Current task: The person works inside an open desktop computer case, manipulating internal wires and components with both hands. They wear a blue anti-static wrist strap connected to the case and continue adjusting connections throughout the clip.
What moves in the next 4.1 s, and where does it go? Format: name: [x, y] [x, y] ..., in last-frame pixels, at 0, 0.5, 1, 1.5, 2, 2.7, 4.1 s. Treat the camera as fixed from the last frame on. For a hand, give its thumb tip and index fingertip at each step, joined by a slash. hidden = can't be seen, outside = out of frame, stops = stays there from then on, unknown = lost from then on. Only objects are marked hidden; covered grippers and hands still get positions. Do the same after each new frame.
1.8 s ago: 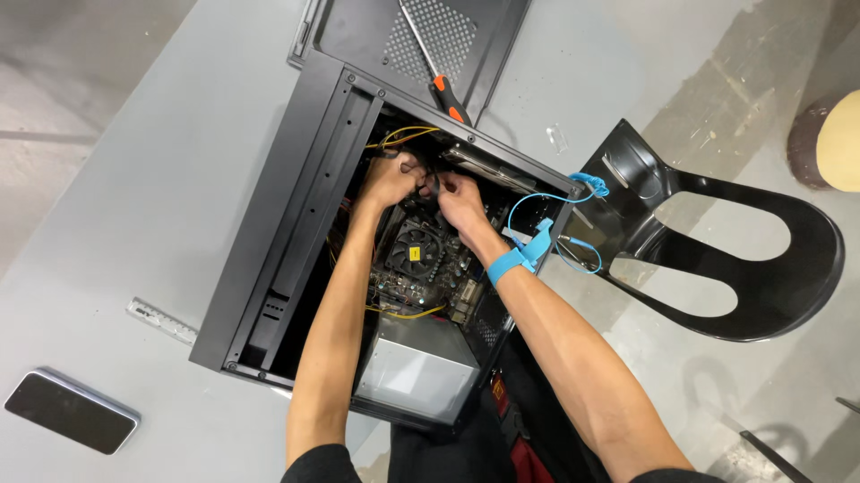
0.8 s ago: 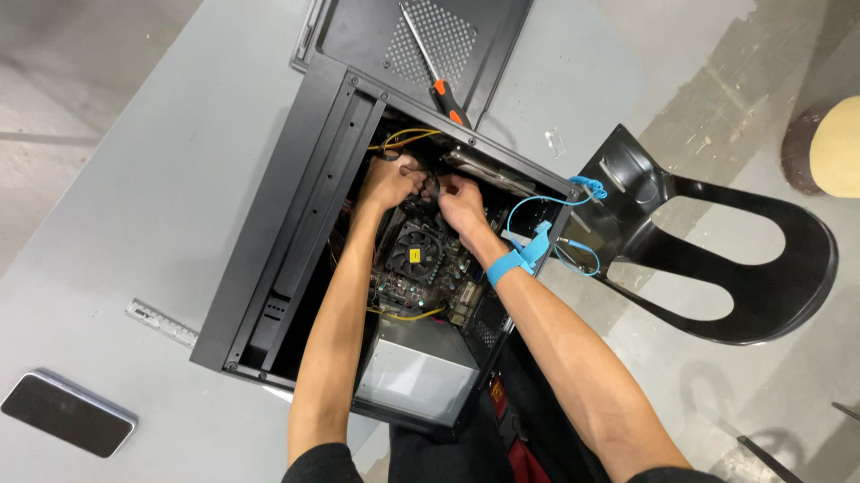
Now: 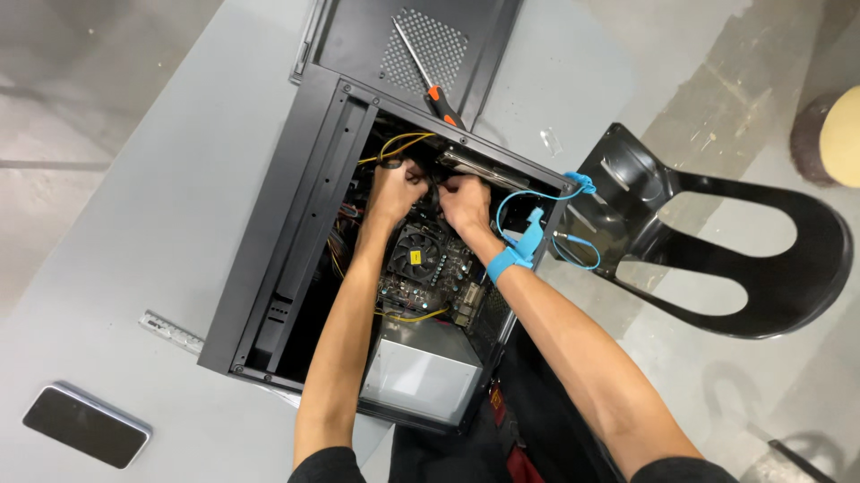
black cable with connector: [433, 181] [415, 182] [417, 179] [417, 180] [411, 181] [411, 185] [419, 183]
right hand: [440, 187]/[439, 185] [444, 227]/[448, 236] [538, 254]/[523, 243] [542, 251]/[527, 241] [543, 249]/[529, 237] stops

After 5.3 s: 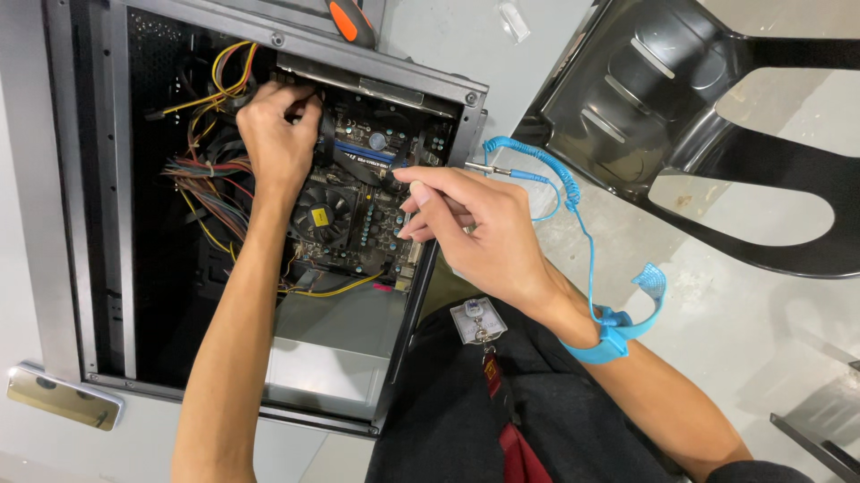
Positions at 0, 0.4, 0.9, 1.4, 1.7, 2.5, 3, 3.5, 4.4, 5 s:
black cable with connector: [298, 110] [301, 109] [299, 110] [304, 107] [311, 102] [306, 106] [305, 102] [310, 101] [346, 115] [341, 109]
left hand: [313, 98]/[318, 89] [315, 97]/[319, 92] [312, 97]/[316, 92] [317, 97]/[321, 90] [318, 96]/[320, 88] [313, 100]/[316, 88] [314, 99]/[313, 84] [315, 98]/[317, 93] [318, 116]/[326, 100] [325, 111]/[333, 89]
right hand: [418, 192]/[396, 180] [417, 193]/[395, 181] [417, 191]/[395, 179] [417, 191]/[395, 179] [416, 189]/[395, 179] [419, 186]/[397, 174] [416, 186]/[396, 176] [412, 185]/[392, 175] [354, 122]/[365, 121] [348, 113]/[350, 107]

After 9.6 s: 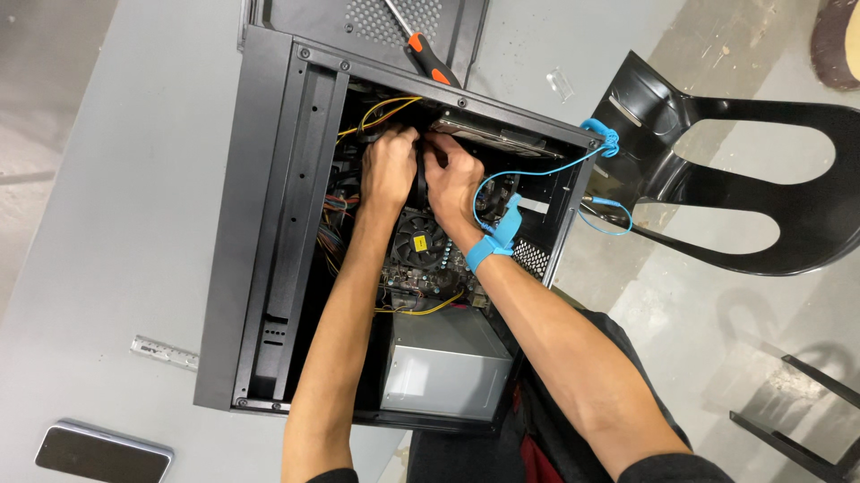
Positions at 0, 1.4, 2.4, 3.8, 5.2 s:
right hand: [428, 146]/[424, 134] [427, 145]/[422, 137] [426, 153]/[428, 151] [430, 150]/[428, 152] [430, 145]/[425, 136]

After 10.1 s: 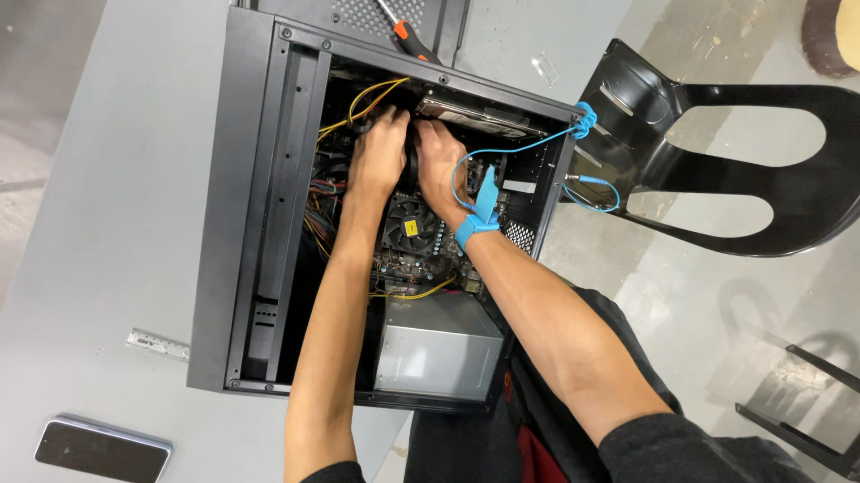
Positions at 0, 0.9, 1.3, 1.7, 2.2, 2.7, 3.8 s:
left hand: [395, 138]/[408, 114] [396, 137]/[408, 114] [405, 132]/[409, 122] [405, 151]/[408, 133] [399, 149]/[409, 146] [414, 155]/[413, 153] [406, 140]/[410, 123]
right hand: [417, 134]/[414, 125] [419, 134]/[420, 131] [424, 140]/[423, 137] [420, 140]/[418, 139] [417, 143]/[416, 146] [416, 146]/[414, 147] [419, 140]/[420, 130]

